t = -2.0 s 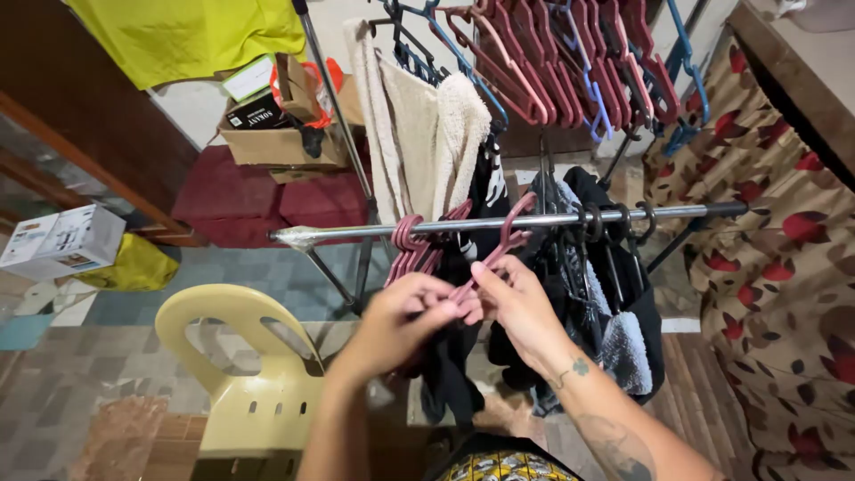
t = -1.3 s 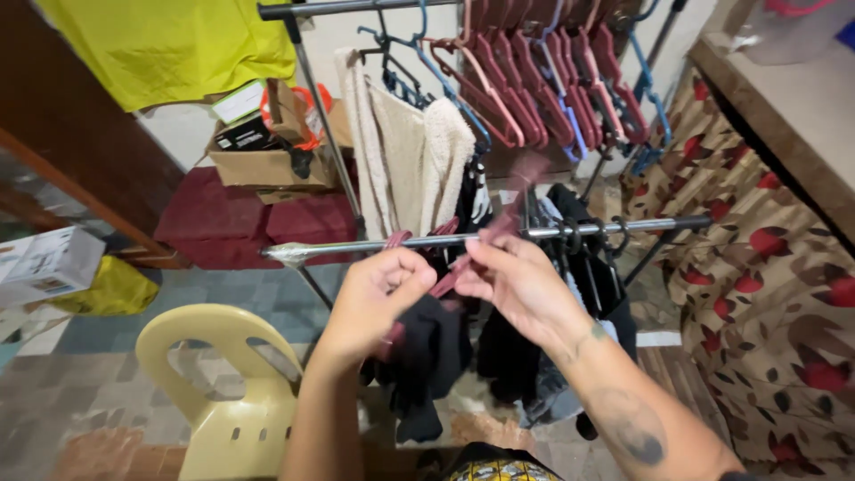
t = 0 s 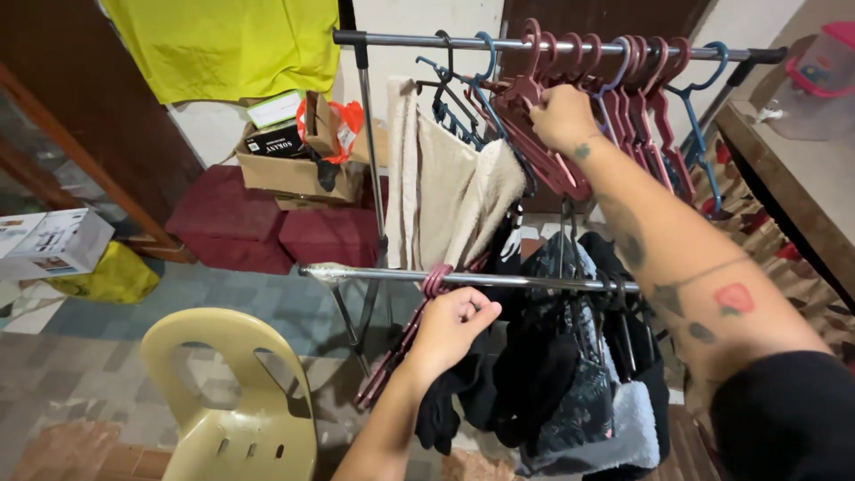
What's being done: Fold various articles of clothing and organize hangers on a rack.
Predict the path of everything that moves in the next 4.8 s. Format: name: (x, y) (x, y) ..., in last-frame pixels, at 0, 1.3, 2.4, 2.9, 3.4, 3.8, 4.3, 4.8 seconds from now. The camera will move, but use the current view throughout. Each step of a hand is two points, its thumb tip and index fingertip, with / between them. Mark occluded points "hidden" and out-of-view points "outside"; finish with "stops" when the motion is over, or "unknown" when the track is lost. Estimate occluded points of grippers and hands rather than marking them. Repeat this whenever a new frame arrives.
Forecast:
dark pink plastic hanger: (534, 107) (576, 122) hidden hidden hidden hidden hidden hidden
black tank top: (448, 390) (461, 391) outside outside outside outside outside outside
left hand: (495, 310)/(488, 315) (478, 339)/(472, 328) outside outside unknown
right hand: (534, 108)/(536, 115) (502, 195)/(499, 168) outside outside outside outside outside outside

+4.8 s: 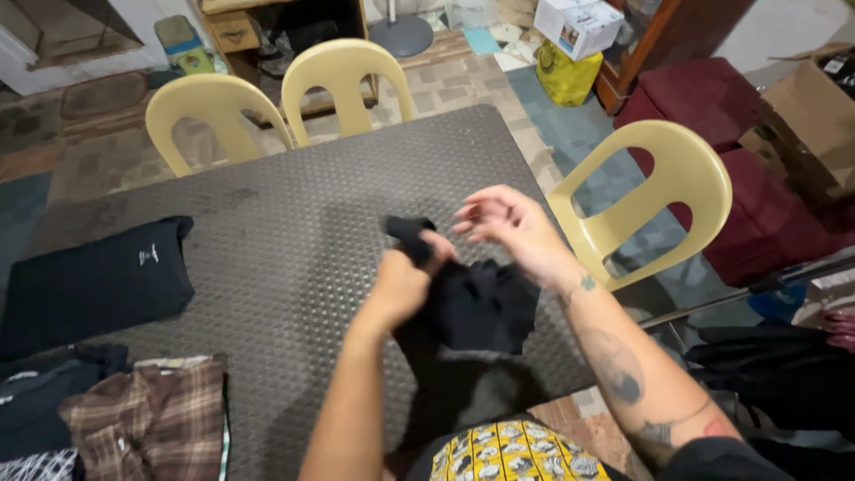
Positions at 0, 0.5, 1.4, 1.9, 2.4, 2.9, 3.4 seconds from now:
black tank top: (474, 301) (412, 301) (447, 290) (398, 301) (442, 293) (441, 309) (461, 186)
left hand: (447, 248)/(447, 245) (337, 218)/(358, 234) (421, 291)/(393, 284) (473, 265)/(468, 272) (428, 245)/(452, 254) (442, 253)/(458, 259) (293, 255)/(296, 252)
right hand: (479, 236)/(467, 205) (459, 300)/(467, 290) (504, 238)/(496, 247) (484, 277)/(476, 234) (503, 237)/(493, 250) (472, 277)/(472, 280) (632, 17)/outside

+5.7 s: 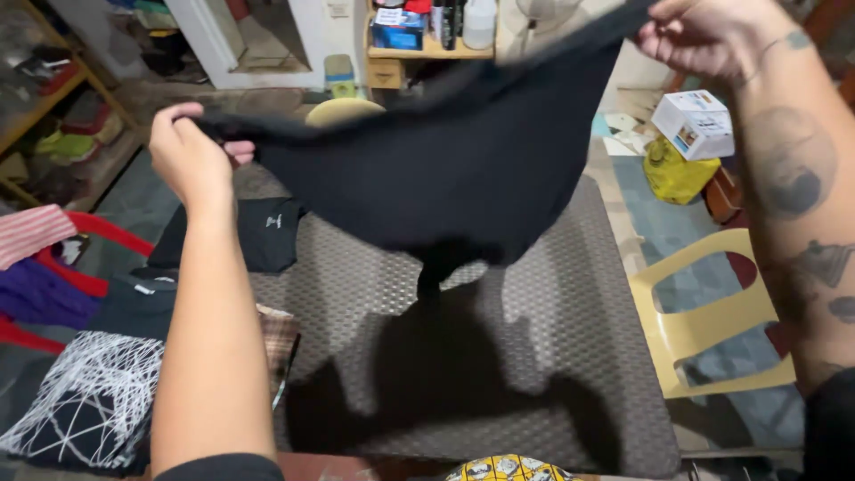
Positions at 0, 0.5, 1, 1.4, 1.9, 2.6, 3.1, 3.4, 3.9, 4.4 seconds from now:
black tank top: (434, 174) (365, 201) (396, 193) (472, 296) (489, 320) (499, 328) (499, 343) (492, 329) (491, 319) (493, 345)
left hand: (181, 120)/(198, 107) (132, 174)/(139, 154) (282, 271)/(297, 246) (573, 377)/(577, 358) (411, 367)/(418, 358) (449, 402)/(446, 397) (447, 416)/(448, 409) (451, 377)/(451, 370) (454, 334)/(433, 336) (437, 380)/(414, 376)
right hand: (655, 16)/(654, 20) (551, 30)/(532, 27) unknown

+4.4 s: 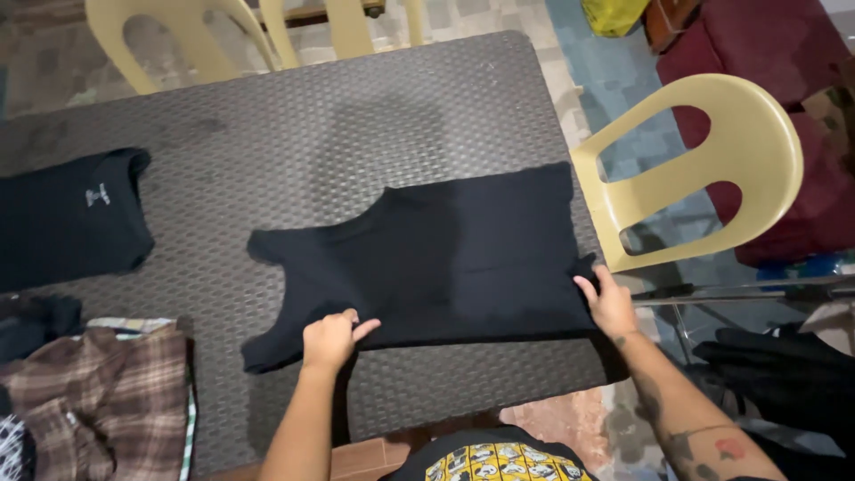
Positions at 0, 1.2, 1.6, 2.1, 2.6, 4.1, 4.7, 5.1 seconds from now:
black tank top: (430, 270) (441, 282) (450, 293) (456, 296) (438, 298) (458, 293) (439, 297) (382, 303)
left hand: (376, 324)/(351, 325) (361, 253)/(343, 234) (399, 224)/(388, 209) (394, 252)/(396, 240) (367, 292)/(374, 273) (289, 356)/(289, 347) (338, 329)/(334, 310) (303, 284)/(326, 273)
right hand: (578, 279)/(594, 267) (577, 221)/(581, 212) (559, 193)/(544, 177) (606, 239)/(614, 231) (571, 277)/(603, 268) (591, 253)/(589, 248) (551, 263)/(552, 252) (374, 273)/(377, 229)

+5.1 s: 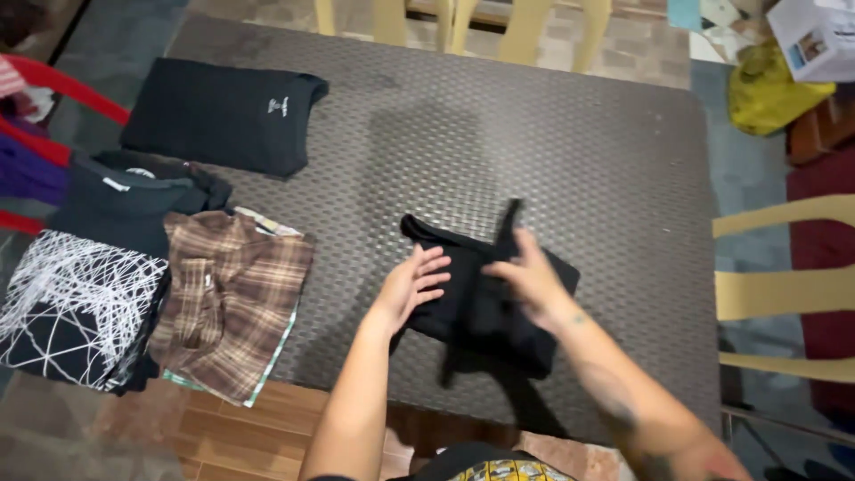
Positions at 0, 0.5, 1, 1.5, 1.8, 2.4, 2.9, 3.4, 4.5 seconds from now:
black tank top: (484, 301) (464, 289) (464, 292) (458, 294) (457, 293) (460, 289) (458, 293) (441, 280) (345, 290)
left hand: (422, 253)/(440, 251) (415, 261)/(407, 241) (492, 300)/(492, 268) (406, 237)/(393, 236) (402, 224)/(393, 230) (480, 309)/(479, 276) (422, 284)/(410, 249) (500, 287)/(488, 276) (239, 292)/(268, 288)
right hand: (494, 271)/(507, 232) (505, 307)/(525, 275) (501, 304)/(527, 272) (498, 303)/(528, 271) (499, 304)/(528, 272) (497, 306)/(524, 270) (505, 308)/(546, 284) (501, 301)/(505, 288) (452, 269)/(424, 279)

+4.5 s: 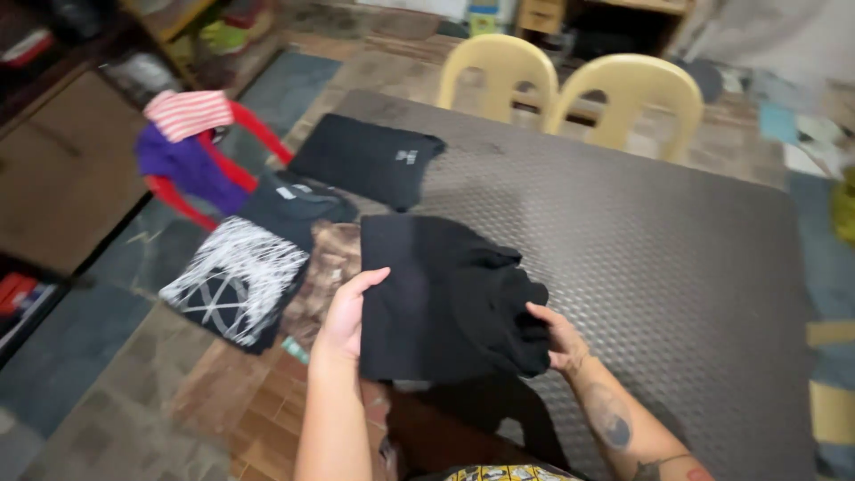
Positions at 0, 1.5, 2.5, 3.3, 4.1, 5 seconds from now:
black tank top: (448, 297) (277, 242) hidden hidden hidden hidden
left hand: (381, 273)/(402, 275) (296, 287)/(261, 256) outside outside outside outside
right hand: (535, 301)/(505, 308) (322, 238)/(327, 211) outside outside outside outside

